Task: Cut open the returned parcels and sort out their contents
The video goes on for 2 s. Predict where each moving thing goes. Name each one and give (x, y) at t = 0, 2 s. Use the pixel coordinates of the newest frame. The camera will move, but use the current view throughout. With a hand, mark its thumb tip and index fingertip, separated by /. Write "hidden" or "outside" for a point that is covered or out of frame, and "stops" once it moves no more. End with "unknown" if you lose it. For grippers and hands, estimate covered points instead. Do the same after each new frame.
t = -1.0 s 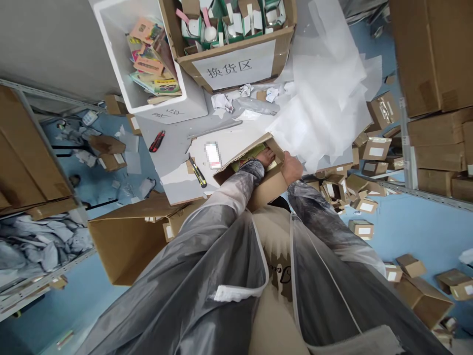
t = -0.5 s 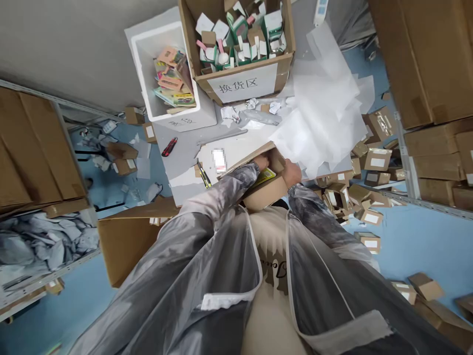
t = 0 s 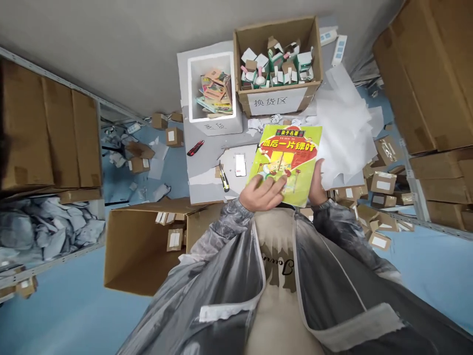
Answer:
lime-green picture book: (286, 163) (166, 248)
left hand: (283, 190)/(273, 193) (239, 267)/(221, 229)

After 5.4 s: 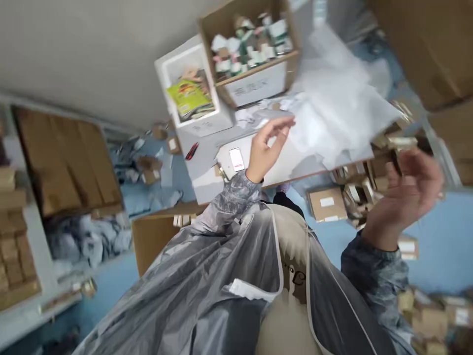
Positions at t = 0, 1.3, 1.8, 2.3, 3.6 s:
yellow and black utility knife: (222, 173) (222, 173) (222, 173) hidden (192, 205)
small cardboard parcel with white label: hidden (168, 223) (120, 260) (129, 237) (191, 221)
left hand: (290, 126)/(292, 122) (170, 224)/(164, 222) unknown

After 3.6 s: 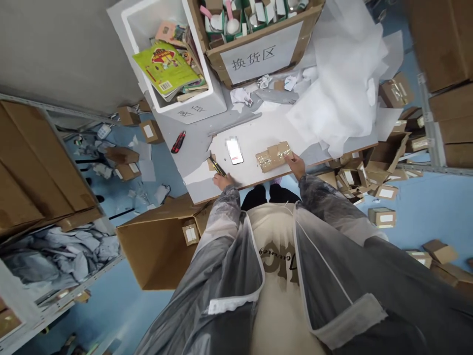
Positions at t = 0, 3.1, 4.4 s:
yellow and black utility knife: (217, 167) (257, 145) (254, 146)
small cardboard parcel with white label: (273, 156) (270, 145) (268, 145)
left hand: (238, 164)/(233, 167) (266, 147)/(262, 140) (261, 146)/(252, 142)
right hand: (284, 155)/(284, 153) (275, 147)/(276, 139) (277, 145)/(273, 135)

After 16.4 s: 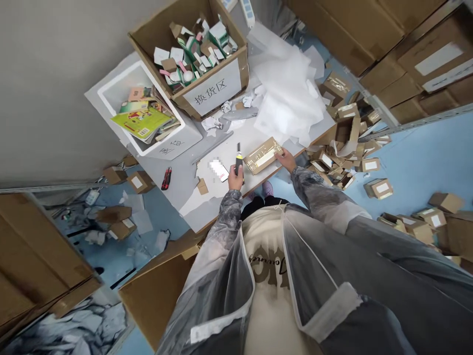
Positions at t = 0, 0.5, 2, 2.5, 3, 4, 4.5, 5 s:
yellow and black utility knife: hidden (267, 153) (241, 171) (242, 164) (254, 160) (232, 180) (238, 174) (243, 179)

